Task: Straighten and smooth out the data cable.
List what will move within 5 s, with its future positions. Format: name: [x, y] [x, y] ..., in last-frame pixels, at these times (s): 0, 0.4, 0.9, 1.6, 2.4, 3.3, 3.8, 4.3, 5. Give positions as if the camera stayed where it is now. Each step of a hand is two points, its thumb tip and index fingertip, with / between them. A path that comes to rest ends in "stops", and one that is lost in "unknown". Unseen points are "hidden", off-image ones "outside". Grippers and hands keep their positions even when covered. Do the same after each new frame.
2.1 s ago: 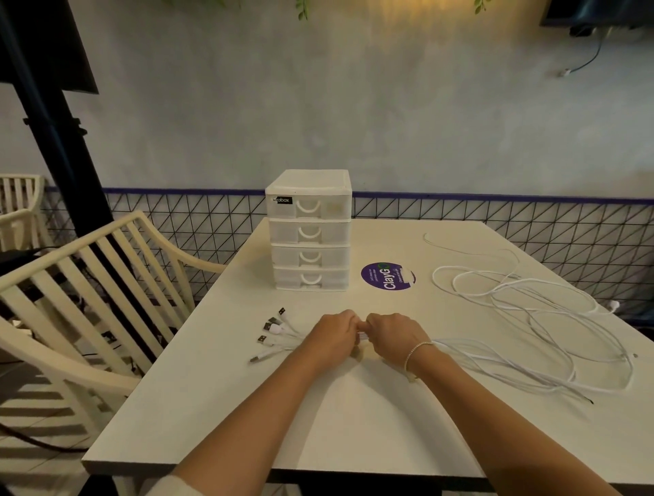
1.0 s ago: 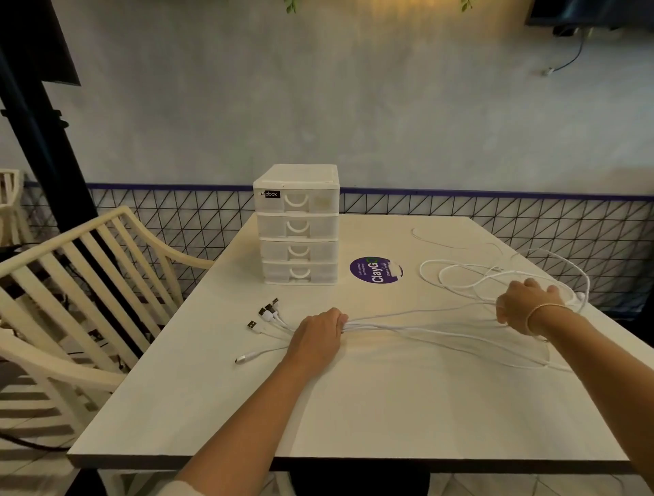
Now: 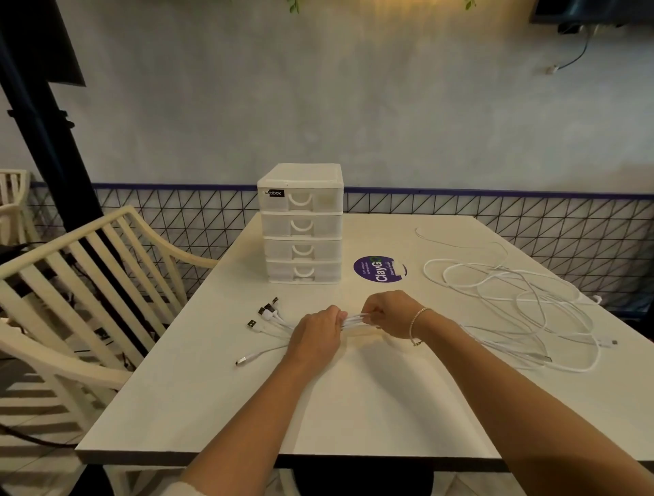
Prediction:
bunch of white data cables: [360, 320] [363, 320] [396, 322] [350, 323] [356, 332] [339, 323] [338, 319] [354, 316] [346, 318]
left hand: [339, 307]/[336, 314] [340, 311]/[342, 315] [341, 305]/[338, 312] [338, 306]/[335, 314] [343, 315]/[344, 317] [311, 306]/[294, 330] [310, 290]/[291, 316] [326, 286]/[301, 310] [280, 293]/[262, 308]
right hand: [365, 312]/[363, 315] [368, 318]/[364, 317] [414, 320]/[413, 326] [353, 313]/[356, 333] [362, 316]/[362, 332] [351, 295]/[361, 313] [348, 297]/[371, 317] [368, 296]/[390, 314] [361, 296]/[370, 310]

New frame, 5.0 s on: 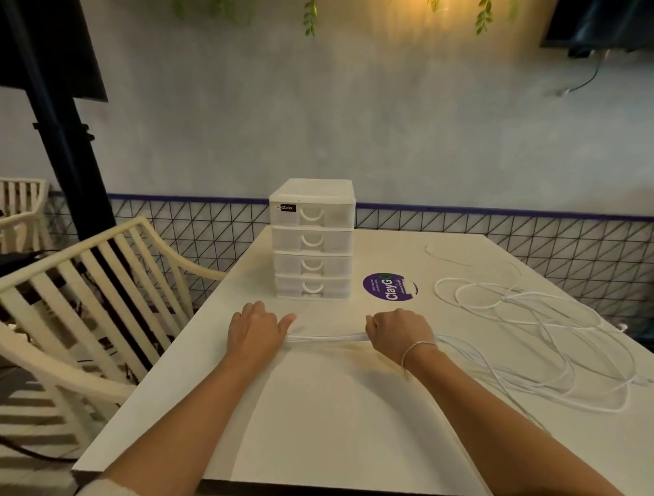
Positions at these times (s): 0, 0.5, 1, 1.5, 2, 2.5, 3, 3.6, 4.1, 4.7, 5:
bunch of white data cables: [356, 337] [366, 328] [396, 334] [399, 342] [362, 335] [363, 338] [365, 332] [358, 336] [374, 324] [357, 344] [442, 345]
left hand: [288, 309]/[268, 324] [360, 310]/[357, 327] [354, 320]/[341, 331] [358, 317]/[344, 328] [351, 307]/[348, 311] [356, 311]/[348, 314] [347, 312]/[341, 329] [332, 305]/[327, 326] [317, 301]/[304, 321] [277, 322]/[282, 317] [352, 326]/[357, 330]
right hand: [372, 315]/[380, 330] [370, 306]/[379, 318] [421, 306]/[450, 329] [433, 325]/[457, 337] [367, 328]/[374, 353] [373, 328]/[379, 353] [374, 313]/[384, 339] [378, 316]/[390, 344] [408, 297]/[413, 315] [382, 313]/[388, 335] [372, 310]/[381, 333]

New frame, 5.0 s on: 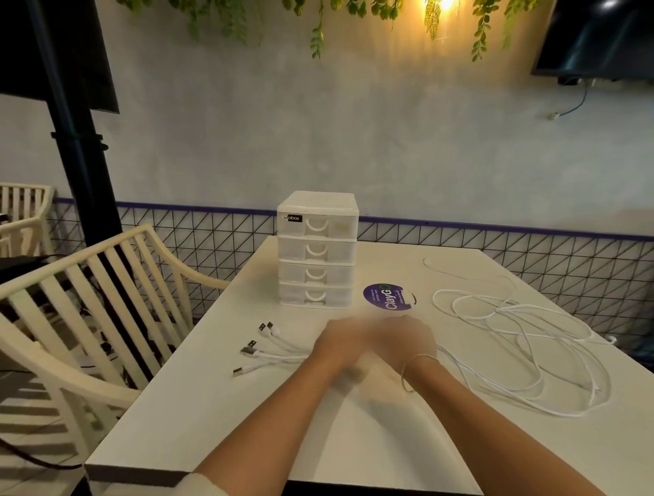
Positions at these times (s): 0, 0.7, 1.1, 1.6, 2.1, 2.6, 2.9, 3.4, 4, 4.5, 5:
bunch of white data cables: [441, 351] [371, 348] [379, 345] [380, 348] [371, 343] [385, 335] [368, 333] [376, 331] [364, 338] [381, 342] [381, 345]
left hand: [355, 332]/[359, 337] [364, 307]/[350, 326] [369, 311]/[361, 324] [374, 312]/[362, 322] [362, 302]/[355, 315] [374, 320]/[363, 343] [352, 325]/[347, 337] [345, 326]/[341, 337] [275, 337]/[298, 340] [378, 330]/[379, 340] [379, 338]/[380, 351]
right hand: [375, 316]/[383, 339] [377, 328]/[402, 354] [382, 331]/[395, 352] [385, 345]/[387, 354] [374, 329]/[382, 357] [393, 309]/[406, 336] [379, 328]/[388, 342] [392, 322]/[392, 329] [387, 327]/[390, 336] [386, 328]/[383, 335] [385, 334]/[382, 343]

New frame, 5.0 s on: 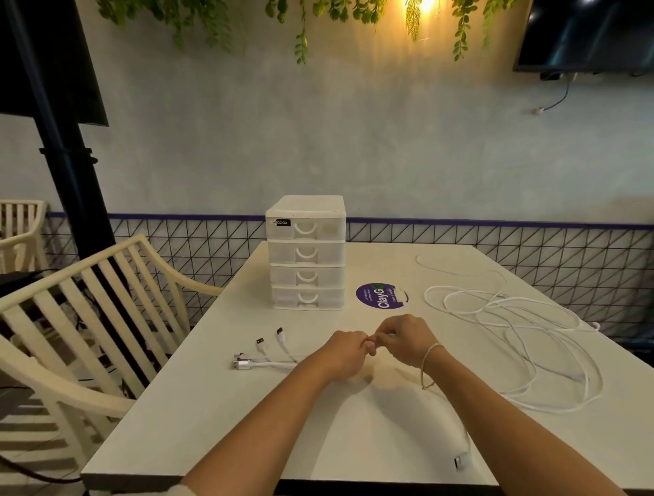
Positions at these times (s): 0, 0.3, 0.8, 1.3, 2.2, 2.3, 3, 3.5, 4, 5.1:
bunch of white data cables: [372, 344] [390, 340] [389, 338] [354, 330] [355, 331] [357, 329] [363, 322] [355, 353] [384, 347] [371, 349]
left hand: [369, 336]/[371, 350] [353, 332]/[357, 345] [328, 321]/[332, 337] [334, 316]/[338, 327] [341, 316]/[346, 330] [341, 315]/[345, 329] [289, 322]/[283, 338] [281, 350]/[300, 339] [373, 338]/[372, 357] [354, 342]/[348, 348]
right hand: [375, 332]/[372, 341] [417, 341]/[410, 345] [497, 332]/[485, 334] [362, 322]/[366, 350] [362, 323]/[375, 349] [364, 321]/[377, 345] [398, 305]/[401, 318] [378, 339]/[381, 349] [388, 350]/[395, 353] [385, 350]/[378, 354]

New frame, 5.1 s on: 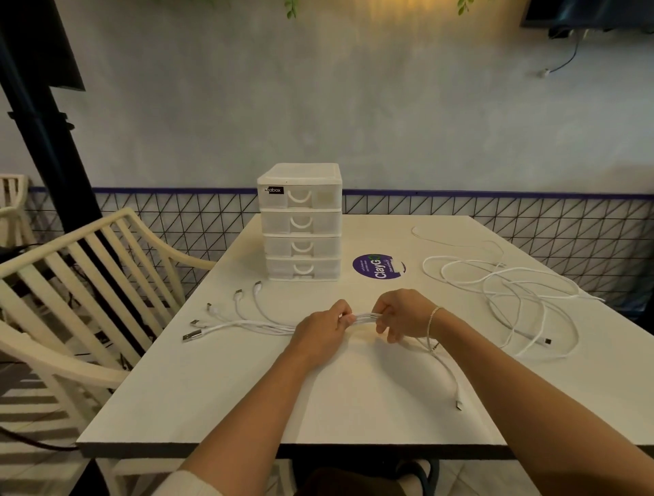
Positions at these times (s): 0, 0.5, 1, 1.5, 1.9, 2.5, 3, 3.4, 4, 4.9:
bunch of white data cables: [368, 318] [375, 322] [389, 324] [399, 321] [397, 317] [359, 311] [356, 314] [370, 320] [352, 316] [343, 299]
left hand: [351, 311]/[345, 318] [355, 315]/[350, 322] [353, 315]/[351, 324] [346, 307]/[344, 318] [342, 306]/[341, 316] [352, 298]/[349, 309] [350, 304]/[350, 315] [360, 313]/[360, 325] [330, 312]/[327, 318] [278, 307]/[255, 317]
right hand: [383, 319]/[375, 323] [398, 325]/[386, 330] [438, 311]/[413, 323] [461, 312]/[437, 317] [454, 312]/[438, 323] [363, 297]/[363, 318] [364, 305]/[364, 321] [373, 299]/[377, 312] [373, 302]/[379, 318] [378, 282]/[382, 295]

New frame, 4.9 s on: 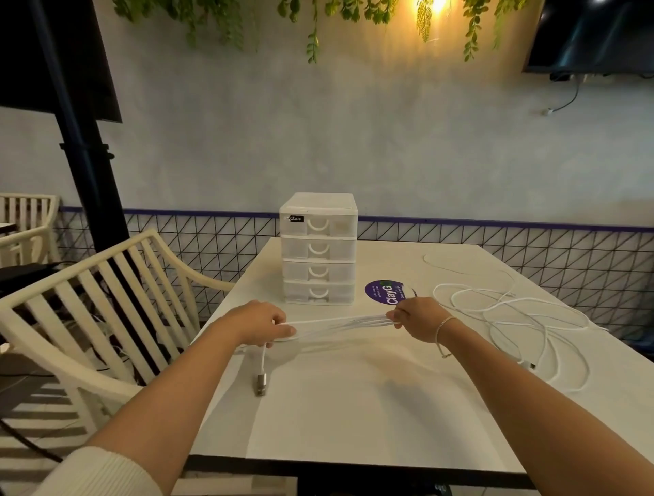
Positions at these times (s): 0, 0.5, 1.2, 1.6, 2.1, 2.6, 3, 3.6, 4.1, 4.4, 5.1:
bunch of white data cables: [358, 323] [358, 314] [386, 307] [376, 334] [378, 335] [364, 330] [362, 339] [396, 347] [397, 357] [398, 350] [401, 349]
left hand: [297, 329]/[275, 338] [266, 320]/[273, 312] [375, 289]/[374, 305] [368, 311]/[365, 325] [351, 328]/[338, 342] [263, 310]/[254, 318] [294, 323]/[303, 315] [384, 334]/[377, 356] [387, 348]/[377, 366] [365, 336]/[359, 353] [364, 324]/[359, 341]
right hand: [392, 308]/[395, 320] [398, 285]/[402, 297] [396, 306]/[396, 328] [387, 332]/[386, 348] [400, 319]/[403, 340] [396, 317]/[399, 338] [382, 326]/[386, 341] [402, 336]/[408, 356] [408, 354]/[408, 365] [446, 358]/[445, 369] [466, 365]/[456, 360]

